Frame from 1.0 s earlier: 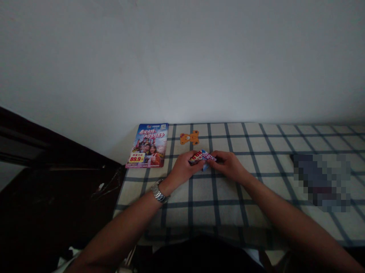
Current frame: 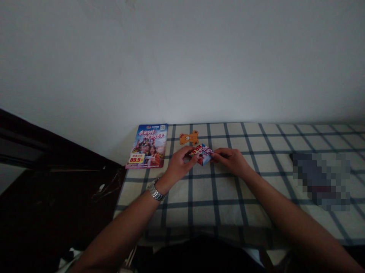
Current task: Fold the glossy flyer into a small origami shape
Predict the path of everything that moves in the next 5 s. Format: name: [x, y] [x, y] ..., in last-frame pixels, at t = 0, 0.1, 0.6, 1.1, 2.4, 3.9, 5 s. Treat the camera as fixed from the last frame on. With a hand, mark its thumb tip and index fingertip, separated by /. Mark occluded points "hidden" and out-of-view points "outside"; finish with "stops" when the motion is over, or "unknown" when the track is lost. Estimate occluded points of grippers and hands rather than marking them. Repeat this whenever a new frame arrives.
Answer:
left hand: [199, 156]/[198, 153] [197, 155]/[195, 150] [195, 154]/[194, 153] [194, 159]/[200, 155] [196, 165]/[206, 160] [201, 164]/[201, 162] [199, 160]/[203, 157]
right hand: [212, 155]/[210, 159] [213, 154]/[211, 157] [213, 154]/[211, 149] [213, 160]/[208, 155] [213, 164]/[207, 165] [212, 161]/[209, 161] [208, 157]/[205, 154]

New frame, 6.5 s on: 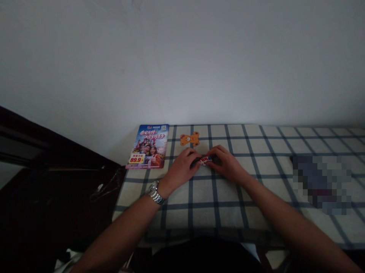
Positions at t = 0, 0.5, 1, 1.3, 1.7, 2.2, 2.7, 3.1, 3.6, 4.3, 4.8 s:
right hand: [207, 162]/[207, 157] [209, 163]/[210, 155] [209, 160]/[207, 159] [211, 156]/[210, 158] [212, 156]/[210, 156] [211, 156]/[210, 157] [213, 155]/[211, 155] [212, 155]/[210, 156] [212, 156]/[210, 157] stops

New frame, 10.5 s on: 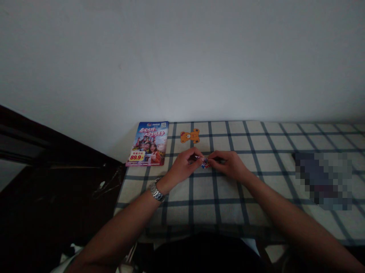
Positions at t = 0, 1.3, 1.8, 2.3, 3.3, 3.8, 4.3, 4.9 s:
folded glossy flyer: [205, 162] [206, 162] [202, 154] [207, 155] stops
left hand: [204, 160]/[203, 161] [203, 160]/[202, 159] [198, 155]/[197, 155] [206, 162]/[204, 160] [208, 162]/[206, 151] [203, 159]/[204, 150] [199, 157]/[206, 151] [199, 157]/[207, 152]
right hand: [209, 162]/[208, 164] [212, 160]/[209, 162] [212, 155]/[215, 152] [210, 158]/[209, 156] [208, 160]/[208, 156] [212, 156]/[208, 153] stops

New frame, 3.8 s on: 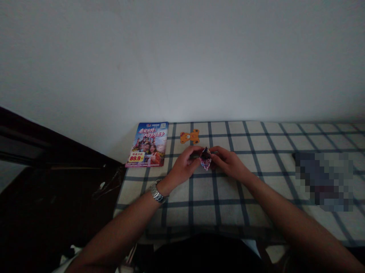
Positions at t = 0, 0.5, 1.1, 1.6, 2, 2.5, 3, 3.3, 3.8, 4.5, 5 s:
left hand: [202, 159]/[204, 151] [199, 158]/[205, 151] [199, 158]/[207, 153] [203, 159]/[207, 155] [203, 156]/[202, 152] [202, 155]/[200, 154] [204, 157]/[203, 155] [204, 157]/[203, 158] [204, 158]/[204, 160] [205, 160]/[204, 163] [205, 158]/[203, 152]
right hand: [211, 157]/[207, 154] [212, 154]/[208, 151] [212, 155]/[208, 152] [208, 162]/[210, 153] [207, 166]/[209, 158] [206, 165]/[205, 159] [207, 164]/[209, 167] [206, 164]/[206, 166] [207, 163]/[210, 171] [208, 162]/[208, 167] [211, 155]/[210, 160]

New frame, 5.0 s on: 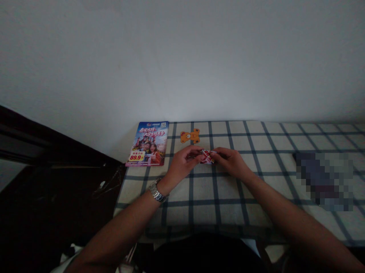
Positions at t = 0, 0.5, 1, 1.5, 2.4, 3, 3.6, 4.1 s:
left hand: [205, 157]/[204, 152] [203, 156]/[202, 155] [204, 160]/[204, 160] [198, 151]/[196, 151] [196, 151]/[193, 151] [204, 157]/[200, 151] stops
right hand: [211, 155]/[210, 160] [210, 158]/[207, 158] [209, 160]/[205, 158] [216, 151]/[215, 150] [211, 160]/[212, 148] [211, 155]/[214, 151] [210, 155]/[214, 153] [210, 162]/[207, 155]

